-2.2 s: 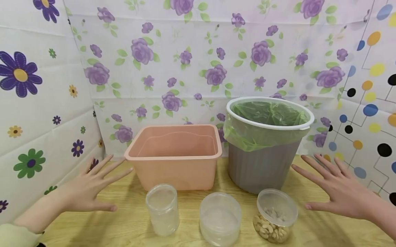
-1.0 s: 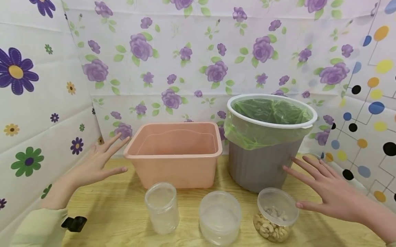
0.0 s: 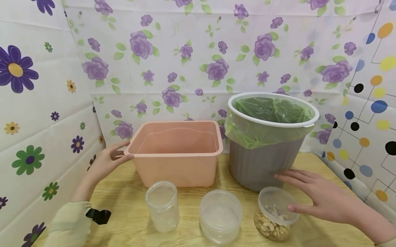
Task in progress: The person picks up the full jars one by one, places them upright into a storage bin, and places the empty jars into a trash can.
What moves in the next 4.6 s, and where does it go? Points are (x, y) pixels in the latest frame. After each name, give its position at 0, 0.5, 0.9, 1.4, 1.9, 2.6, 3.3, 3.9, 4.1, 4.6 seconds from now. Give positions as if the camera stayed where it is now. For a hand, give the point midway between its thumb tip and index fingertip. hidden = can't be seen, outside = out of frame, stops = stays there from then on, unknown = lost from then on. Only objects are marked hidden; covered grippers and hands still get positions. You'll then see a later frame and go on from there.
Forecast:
clear jar of cashews: (276, 213) (276, 213) (276, 213) (275, 213) (274, 213) (271, 214) (251, 171) (212, 132) (197, 119) (185, 131)
right hand: (276, 189) (269, 199) (267, 201) (267, 201) (266, 204) (263, 207) (248, 165) (210, 125) (196, 115) (183, 128)

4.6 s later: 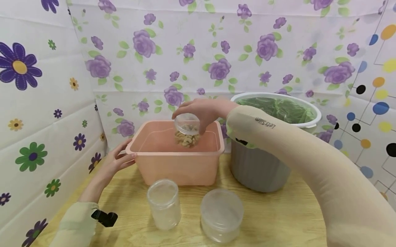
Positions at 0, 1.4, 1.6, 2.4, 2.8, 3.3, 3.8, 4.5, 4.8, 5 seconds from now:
clear jar of cashews: (187, 130) (183, 142) (183, 142) (188, 148) stops
right hand: (185, 127) (182, 138) (181, 138) (181, 138) (181, 136) (184, 131) (192, 110) (232, 83) (253, 88) (264, 95)

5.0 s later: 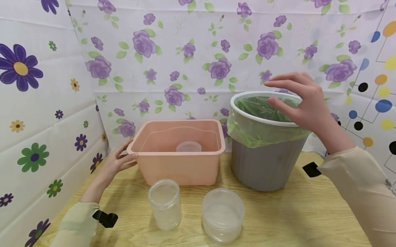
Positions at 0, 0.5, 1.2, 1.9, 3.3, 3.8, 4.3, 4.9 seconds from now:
left hand: (135, 144) (134, 145) (135, 144) (135, 144) (134, 145) (130, 142) (141, 137) (169, 157)
right hand: (264, 94) (283, 117) (285, 128) (287, 126) stops

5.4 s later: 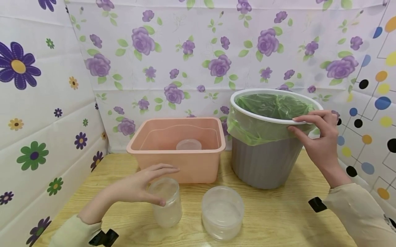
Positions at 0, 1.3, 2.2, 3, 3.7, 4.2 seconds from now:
tall empty clear jar: (166, 203) (167, 203) (167, 197) (181, 157) (198, 110) (222, 83)
left hand: (172, 184) (169, 194) (170, 189) (182, 149) (198, 101) (220, 75)

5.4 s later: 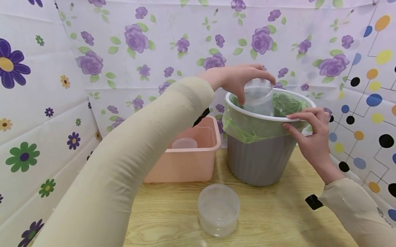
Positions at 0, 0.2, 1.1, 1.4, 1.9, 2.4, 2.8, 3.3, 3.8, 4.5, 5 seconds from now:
left hand: (254, 96) (254, 95) (253, 94) (256, 92) (256, 89) (250, 89) (246, 106) (240, 133) (229, 168) (222, 199) (220, 206)

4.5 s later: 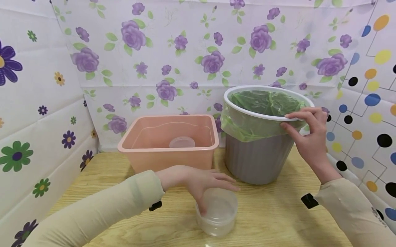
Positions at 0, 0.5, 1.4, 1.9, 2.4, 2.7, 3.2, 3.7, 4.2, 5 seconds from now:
wide empty clear jar: (217, 211) (217, 211) (218, 212) (218, 213) (218, 213) (218, 213) (218, 214) (218, 214) (215, 217) (219, 162)
left hand: (220, 199) (217, 206) (218, 208) (218, 208) (218, 208) (218, 208) (218, 209) (218, 209) (215, 210) (221, 156)

